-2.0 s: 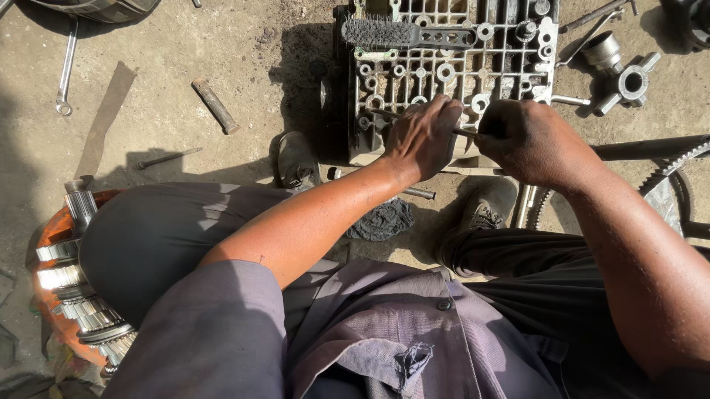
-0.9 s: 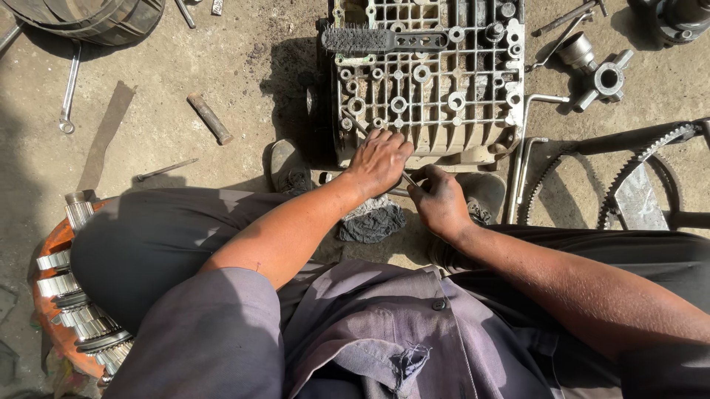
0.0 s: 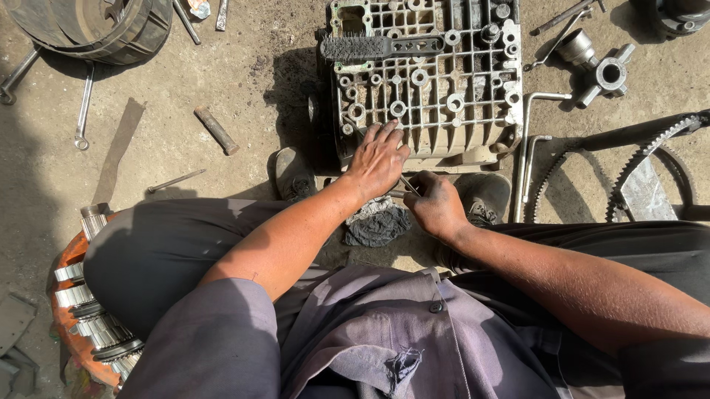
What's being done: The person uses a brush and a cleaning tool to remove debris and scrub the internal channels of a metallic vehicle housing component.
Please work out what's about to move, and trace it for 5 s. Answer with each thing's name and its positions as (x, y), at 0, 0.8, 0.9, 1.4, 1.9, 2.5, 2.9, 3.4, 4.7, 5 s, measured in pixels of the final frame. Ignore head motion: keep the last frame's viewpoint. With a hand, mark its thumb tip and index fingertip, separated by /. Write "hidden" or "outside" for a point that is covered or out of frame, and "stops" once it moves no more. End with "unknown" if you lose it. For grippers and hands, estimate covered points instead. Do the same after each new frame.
long screwdriver with dark green handle: (404, 181) (426, 115) (426, 109) (411, 153) (396, 166) (339, 57) (339, 41) (354, 75) (361, 77) (394, 139)
left hand: (400, 153)/(396, 162) (406, 102)/(401, 84) (405, 94)/(402, 82) (401, 129)/(409, 120) (414, 149)/(407, 131) (377, 69)/(379, 60) (349, 74)/(337, 48) (383, 39)/(368, 57) (393, 50)/(389, 54) (439, 154)/(424, 160)
right hand: (409, 196)/(413, 184) (437, 117)/(450, 111) (436, 112)/(450, 100) (432, 166)/(430, 157) (393, 199)/(402, 175) (323, 33)/(338, 14) (331, 53)/(331, 36) (355, 100)/(362, 97) (362, 107)/(362, 98) (388, 129)/(378, 117)

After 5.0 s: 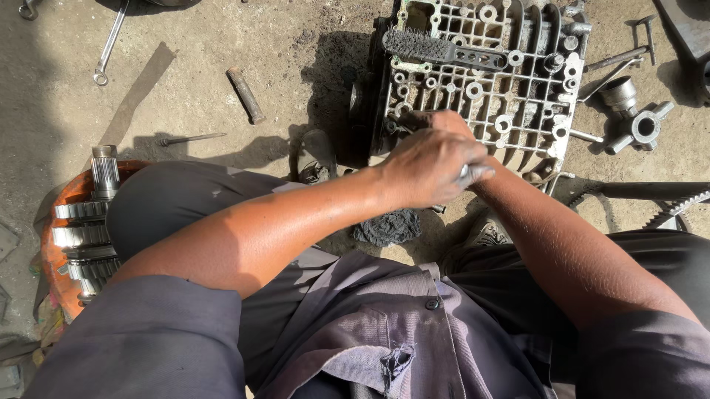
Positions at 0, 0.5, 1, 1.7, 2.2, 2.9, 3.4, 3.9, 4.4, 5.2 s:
long screwdriver with dark green handle: (433, 149) (436, 175) (434, 182) (432, 171) (422, 180) (430, 135) (427, 128) (414, 189) (426, 171) (419, 171)
left hand: (483, 174)/(465, 177) (479, 228)/(461, 214) (471, 233)/(461, 237) (461, 199)/(467, 191) (452, 248)/(438, 237) (492, 145)/(471, 143) (478, 135)/(458, 137) (443, 249)/(431, 250) (487, 219)/(457, 211) (461, 215)/(441, 208)
right hand: (424, 136)/(415, 122) (431, 166)/(419, 143) (434, 185)/(417, 145) (422, 159)/(428, 154) (425, 174)/(438, 180) (401, 131)/(406, 126) (405, 119)/(413, 125) (397, 157)/(396, 151) (418, 143)/(416, 144) (414, 149)/(415, 156)

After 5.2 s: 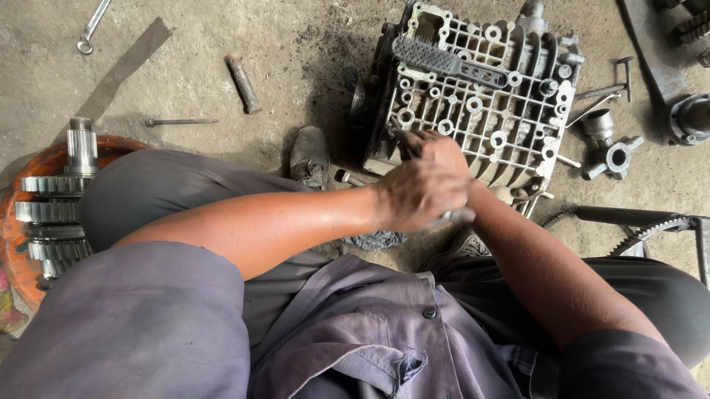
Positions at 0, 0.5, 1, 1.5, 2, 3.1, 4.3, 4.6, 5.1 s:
long screwdriver with dark green handle: (419, 168) (434, 163) (424, 173) (424, 172) (443, 114) (427, 170) (427, 179) (442, 158) (433, 158)
left hand: (463, 211)/(443, 204) (495, 193)/(470, 189) (455, 214)/(448, 214) (487, 220)/(457, 214) (509, 114)/(481, 115) (481, 229)/(451, 215) (455, 227)/(452, 224) (475, 220)/(455, 219) (484, 201)/(479, 198)
right hand: (412, 149)/(412, 156) (414, 135)/(419, 147) (417, 153)/(422, 157) (411, 138)/(419, 133) (413, 116)/(415, 122) (427, 131)/(428, 129) (425, 149)/(410, 135) (427, 116)/(434, 111) (425, 131)/(423, 137)

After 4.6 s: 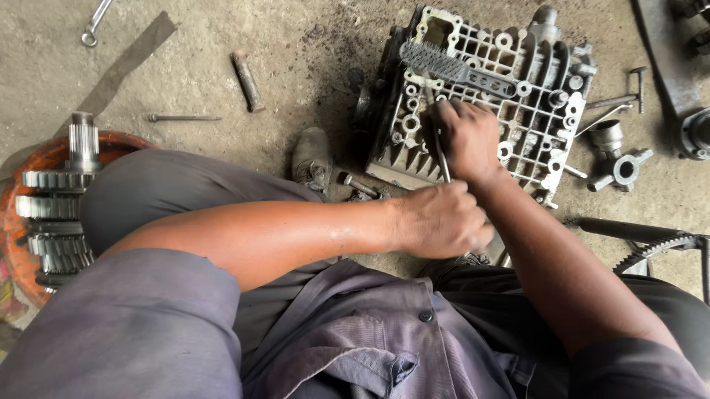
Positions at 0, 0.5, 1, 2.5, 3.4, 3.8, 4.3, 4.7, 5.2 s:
long screwdriver with dark green handle: (445, 172) (435, 170) (410, 191) (447, 157) (433, 175) (438, 176) (428, 193) (444, 118) (430, 187)
left hand: (477, 236)/(456, 234) (486, 216)/(481, 214) (429, 247)/(421, 246) (511, 184)/(484, 183) (494, 211)/(466, 206) (495, 205)/(473, 211) (485, 235)/(457, 234) (502, 112)/(478, 113) (466, 228)/(451, 236)
right hand: (430, 129)/(438, 124) (428, 143)/(425, 148) (411, 162)/(416, 159) (488, 157)/(473, 175) (419, 150)/(415, 140) (421, 154)/(420, 140) (406, 169)/(410, 144) (413, 131)/(413, 117) (424, 160)/(426, 151)

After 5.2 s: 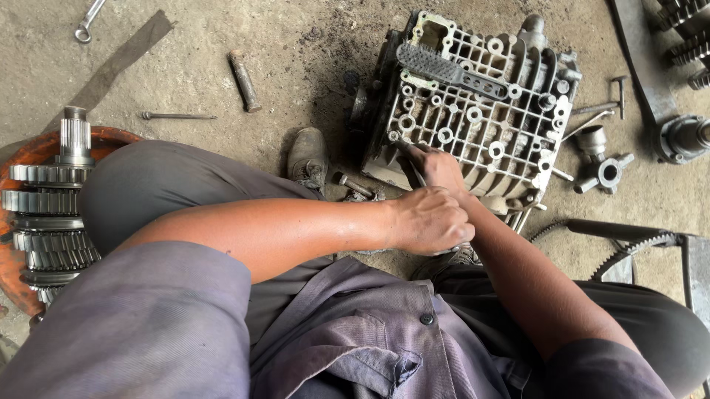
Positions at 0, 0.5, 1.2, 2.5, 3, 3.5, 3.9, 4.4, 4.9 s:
long screwdriver with dark green handle: (423, 186) (441, 126) (430, 78) (436, 115) (400, 192) (438, 152) (417, 186) (441, 143) (416, 195)
left hand: (459, 226)/(444, 234) (503, 132)/(479, 124) (488, 48)/(461, 64) (499, 107)/(469, 116) (441, 270)/(412, 251) (504, 163)/(474, 162) (464, 236)/(442, 235) (496, 151)/(486, 139) (437, 260)/(430, 256)
right hand: (416, 160)/(418, 152) (415, 128)/(411, 124) (404, 110)/(404, 116) (409, 125)/(401, 116) (405, 168)/(392, 148) (466, 143)/(454, 162) (420, 156)/(406, 138) (484, 151)/(490, 142) (413, 168)/(402, 143)

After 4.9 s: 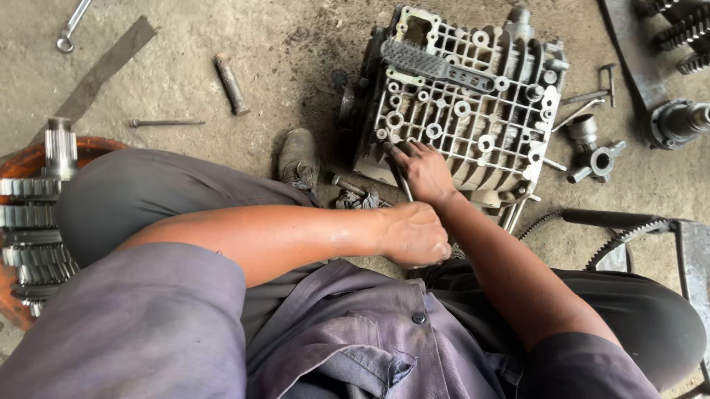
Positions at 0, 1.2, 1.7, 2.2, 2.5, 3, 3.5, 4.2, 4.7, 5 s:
long screwdriver with dark green handle: (407, 194) (411, 86) (398, 178) (405, 84) (417, 103) (395, 178) (423, 81) (406, 158) (415, 149) (445, 62)
left hand: (429, 257)/(423, 253) (475, 47)/(449, 68) (436, 234)/(412, 227) (466, 48)/(437, 67) (482, 78)/(462, 88) (434, 235)/(419, 235) (487, 52)/(458, 61) (435, 186)/(421, 189) (440, 171)/(435, 165) (472, 51)/(463, 34)
right hand: (404, 167)/(392, 143) (396, 120)/(401, 121) (394, 159)/(387, 139) (394, 117)/(395, 115) (389, 113)/(388, 106) (388, 154)/(380, 137) (404, 112)/(401, 99) (400, 145)/(402, 126) (391, 137)/(399, 115) (421, 91)/(415, 82)

